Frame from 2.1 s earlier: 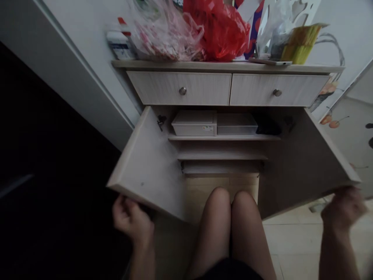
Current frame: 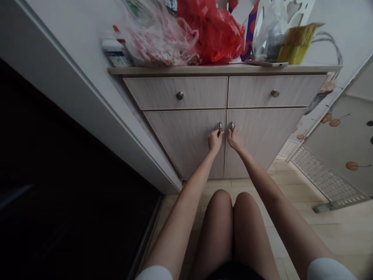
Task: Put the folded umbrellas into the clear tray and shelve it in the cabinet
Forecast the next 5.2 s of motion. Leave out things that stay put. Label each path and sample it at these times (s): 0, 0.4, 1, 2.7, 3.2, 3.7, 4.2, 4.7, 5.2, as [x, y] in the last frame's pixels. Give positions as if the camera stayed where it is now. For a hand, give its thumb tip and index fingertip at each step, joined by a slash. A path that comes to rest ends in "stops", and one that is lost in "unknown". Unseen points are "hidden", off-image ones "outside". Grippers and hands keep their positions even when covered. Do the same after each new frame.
left wooden cabinet door: [189, 142] [188, 144] [188, 144] [143, 177] [117, 184] [116, 179] stops
right wooden cabinet door: [260, 142] [260, 142] [260, 142] [315, 170] [319, 170] [324, 170] stops
clear plastic tray: [235, 127] [235, 127] [235, 127] [235, 127] [235, 127] [235, 127] [236, 127] [237, 127] [240, 161]
left hand: [223, 133]/[222, 136] [207, 129]/[213, 146] [213, 130]/[217, 144] [100, 209]/[119, 199] [36, 218]/[99, 178] [187, 145]/[188, 145] [220, 129]/[222, 131] [220, 130]/[221, 133] [215, 173]/[218, 174]

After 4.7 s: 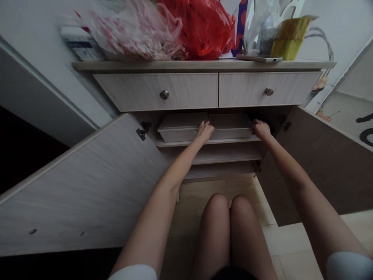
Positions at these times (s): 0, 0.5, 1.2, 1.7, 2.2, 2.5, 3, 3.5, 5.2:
clear plastic tray: [231, 128] [235, 165] [227, 190] stops
blue plaid folded umbrella: hidden hidden hidden hidden [254, 123] [252, 124] [252, 136] [238, 171] [228, 177]
left hand: [213, 131]/[215, 134] [209, 179]/[212, 180] [200, 201]/[199, 188] [201, 195]/[204, 188] [199, 196]/[202, 188] [199, 197]/[203, 189] [199, 198]/[202, 188] [201, 199]/[203, 188] [200, 199]/[200, 189]
right hand: [253, 129]/[252, 131] [268, 177]/[266, 179] [262, 201]/[259, 205] [257, 137]/[265, 131] [251, 129]/[252, 129] [253, 134]/[254, 132] [259, 142]/[261, 139] [255, 177]/[249, 170] unknown

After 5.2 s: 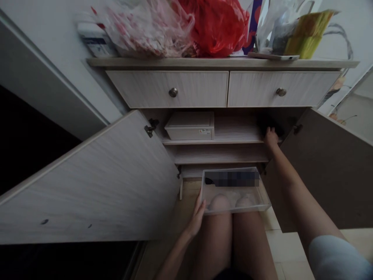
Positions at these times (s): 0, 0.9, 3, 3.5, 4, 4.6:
black patterned folded umbrella: hidden [250, 153] [233, 188] stops
navy folded umbrella: [276, 126] [276, 126] [271, 123] [271, 126] [266, 133] [253, 160]

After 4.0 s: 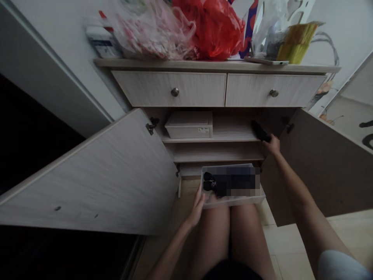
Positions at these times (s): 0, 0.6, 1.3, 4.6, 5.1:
clear plastic tray: [231, 186] [231, 187] [231, 186] hidden [259, 162]
white storage box: [189, 124] [189, 124] [189, 124] [188, 137] [191, 149]
blue plaid folded umbrella: [231, 173] [231, 173] [231, 173] hidden [259, 149]
black patterned folded umbrella: [231, 183] [231, 183] [231, 183] hidden [258, 157]
navy folded umbrella: [261, 131] [249, 156] [232, 191] hidden [259, 167]
left hand: [204, 193]/[205, 182] [203, 194]/[204, 182] [204, 194]/[203, 182] [163, 141]/[165, 141] [162, 154]/[168, 153]
right hand: [264, 142]/[266, 137] [264, 164]/[262, 158] [250, 193]/[245, 186] unknown

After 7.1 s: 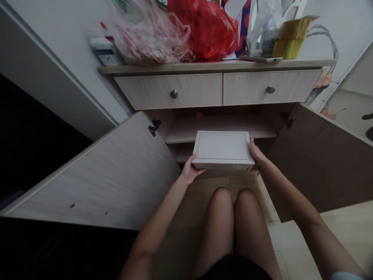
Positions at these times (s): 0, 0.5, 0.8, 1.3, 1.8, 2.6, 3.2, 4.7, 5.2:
right wooden cabinet door: [319, 163] [319, 163] [319, 163] [319, 163] [319, 163] [319, 163] [319, 163] [319, 163] [310, 162]
white storage box: [223, 150] [224, 136] [224, 132] [223, 129] [224, 129] [223, 122] [223, 120] stops
left hand: [196, 155]/[200, 154] [207, 142]/[207, 141] [207, 135]/[207, 137] [204, 141]/[195, 134] [217, 153]/[213, 144] [223, 140]/[213, 131] [221, 132]/[213, 125] unknown

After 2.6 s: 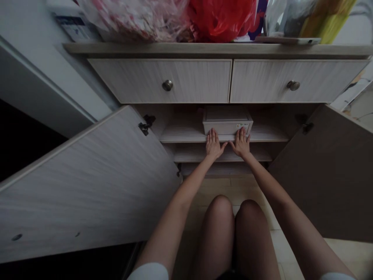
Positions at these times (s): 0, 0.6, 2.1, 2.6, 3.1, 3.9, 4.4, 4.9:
left wooden cabinet door: [93, 191] [93, 191] [93, 191] [96, 193] [162, 168] [185, 151] [187, 144] [186, 142]
right wooden cabinet door: [329, 175] [329, 175] [329, 175] [325, 176] [319, 176] [277, 154] [273, 147] [272, 143]
left hand: [227, 142]/[216, 131] [225, 133]/[216, 124] unknown
right hand: [230, 140]/[238, 130] [227, 132]/[238, 124] unknown

